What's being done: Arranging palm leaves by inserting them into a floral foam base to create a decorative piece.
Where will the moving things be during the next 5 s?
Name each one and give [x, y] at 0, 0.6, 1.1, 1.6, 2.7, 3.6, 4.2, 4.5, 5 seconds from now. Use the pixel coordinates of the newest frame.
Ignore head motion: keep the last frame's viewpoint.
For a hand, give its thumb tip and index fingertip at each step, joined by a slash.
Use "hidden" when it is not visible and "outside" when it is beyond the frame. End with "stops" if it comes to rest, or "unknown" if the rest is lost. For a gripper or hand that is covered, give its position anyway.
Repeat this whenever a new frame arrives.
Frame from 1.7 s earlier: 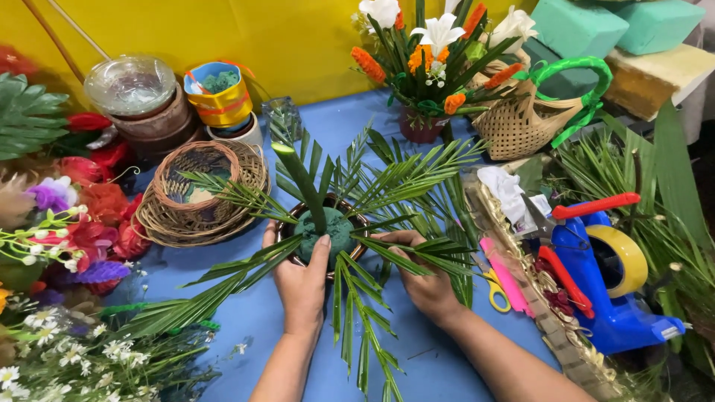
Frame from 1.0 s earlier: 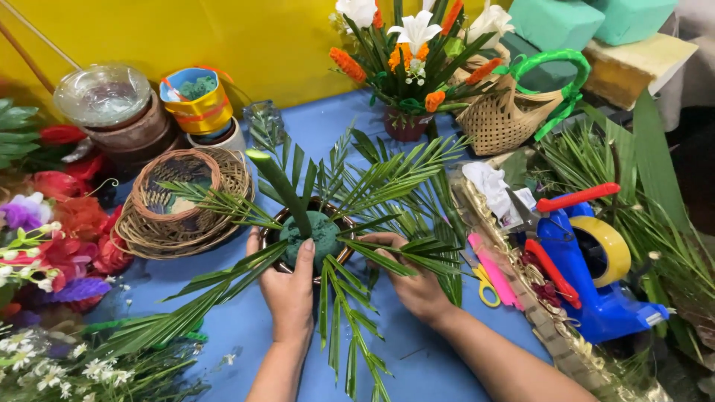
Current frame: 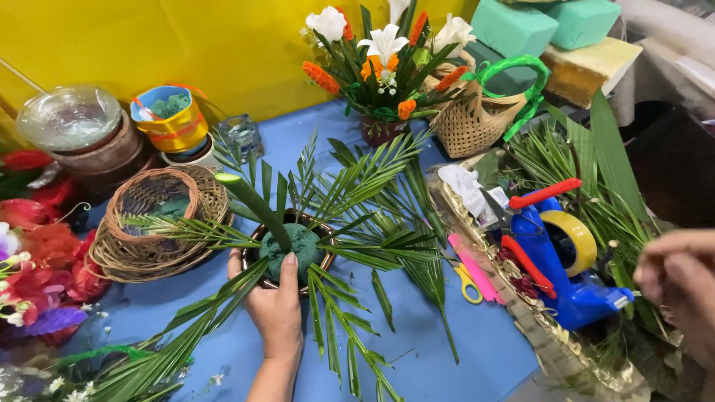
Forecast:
fan-shaped palm leaf cutting: hidden hidden hidden hidden [677, 67] [567, 110] [627, 151] [483, 221] [411, 198]
bunch of long palm fronds: [575, 176] [575, 176] [593, 159] [600, 158] [574, 168] stops
left hand: [288, 258]/[236, 251] [288, 260]/[238, 252] [287, 260]/[238, 252] [286, 261]/[238, 252] [274, 268]/[234, 254] stops
right hand: [660, 265]/[643, 251] [587, 212]/[586, 188] [605, 185]/[610, 163] [628, 171]/[628, 147] [659, 96]/[652, 87] [591, 151]/[590, 111] [608, 226]/[692, 117] [496, 286]/[493, 234] [381, 274]/[416, 257]

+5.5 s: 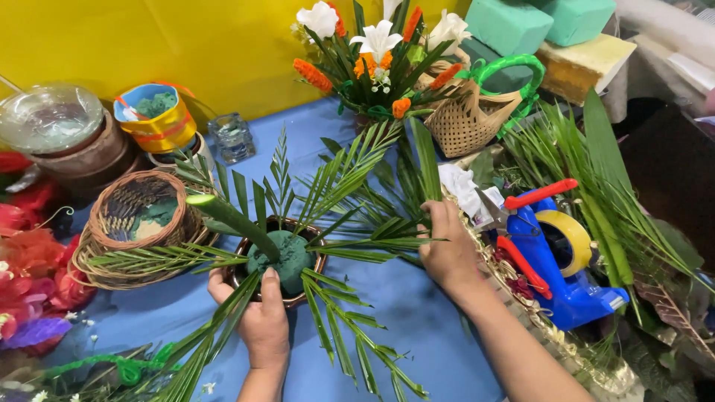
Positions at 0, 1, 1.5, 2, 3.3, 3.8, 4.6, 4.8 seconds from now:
fan-shaped palm leaf cutting: [419, 179] [406, 183] [397, 179] hidden hidden hidden hidden hidden
bunch of dark palm leaf trimmings: [393, 218] [397, 216] [389, 207] [399, 222] [401, 219] [401, 208] [402, 233] [402, 233]
right hand: [430, 244]/[424, 209] [428, 237]/[423, 200] [387, 238]/[395, 219] [393, 244]/[385, 232] [435, 245]/[432, 227] [406, 216]/[406, 204] [373, 184]/[391, 182] [399, 173]/[390, 168]

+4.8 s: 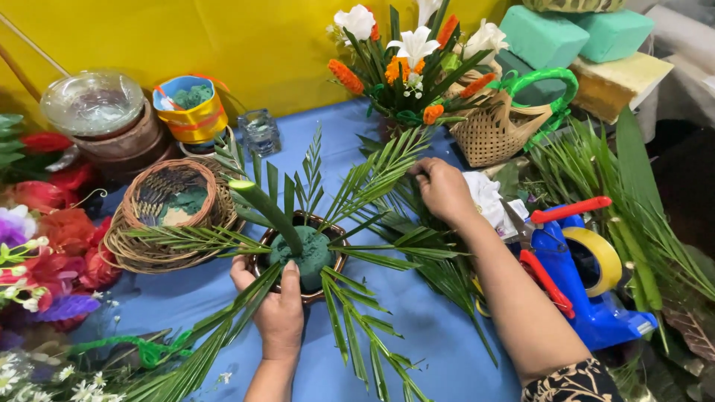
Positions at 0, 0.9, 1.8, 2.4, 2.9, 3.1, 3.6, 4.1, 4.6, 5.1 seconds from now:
bunch of dark palm leaf trimmings: [427, 240] [427, 240] [427, 240] [427, 240] [427, 240] [427, 240] [429, 222] [422, 227] [432, 224] [422, 217]
right hand: [422, 179]/[414, 174] [418, 181]/[414, 178] [411, 172]/[420, 176] [400, 197]/[408, 195] [413, 174]/[418, 175] [399, 202]/[394, 194] [382, 243]/[383, 233] [421, 260]/[441, 246] [466, 252]/[459, 221] [399, 258]/[416, 210]

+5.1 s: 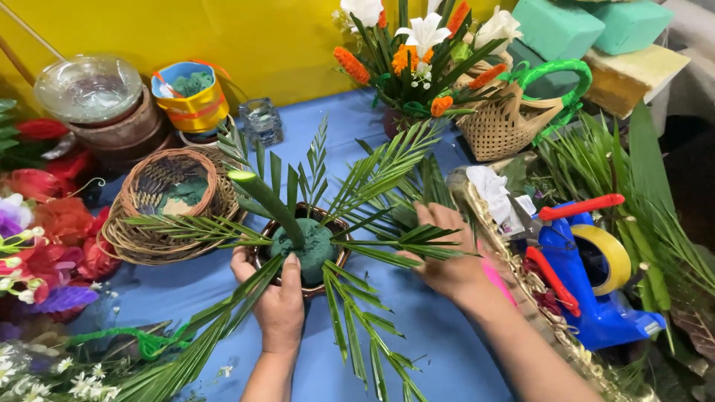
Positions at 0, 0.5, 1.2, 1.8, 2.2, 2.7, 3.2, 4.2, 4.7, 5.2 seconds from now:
bunch of long palm fronds: [617, 188] [617, 188] [617, 188] [617, 188] [617, 188] [615, 192] [616, 191] [641, 181] [683, 163] [618, 195]
right hand: [402, 254]/[420, 205] [401, 223]/[432, 186] [501, 215]/[505, 190] [472, 248]/[461, 221] [655, 359]/[624, 336] [645, 236]/[656, 221] [619, 247]/[621, 224] [666, 238]/[682, 197] [696, 221]/[706, 194] [643, 242]/[641, 211]

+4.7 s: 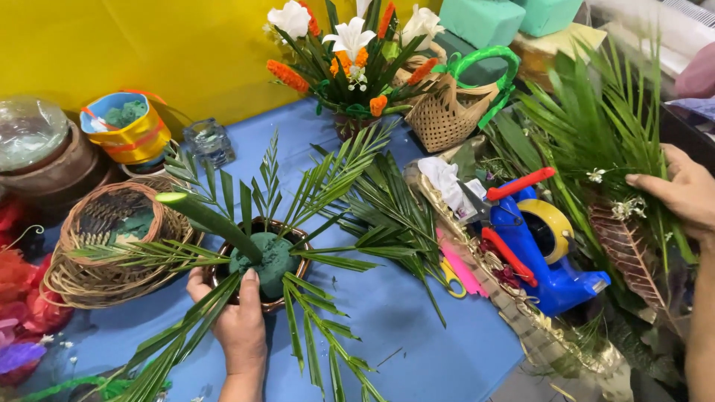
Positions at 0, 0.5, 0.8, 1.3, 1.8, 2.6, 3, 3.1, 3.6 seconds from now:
bunch of long palm fronds: [609, 128] [558, 165] [536, 160] [527, 161] stops
broad forked green leaf: hidden hidden hidden hidden [575, 106] [675, 65] [678, 54] [627, 107] [571, 157]
right hand: [627, 179]/[632, 153] [582, 206]/[578, 177] [574, 240]/[557, 191] [617, 152]/[614, 151] [600, 151]/[604, 148] [677, 98]/[676, 121] [644, 145]/[654, 144] [635, 157]/[645, 152] [595, 170]/[589, 171]

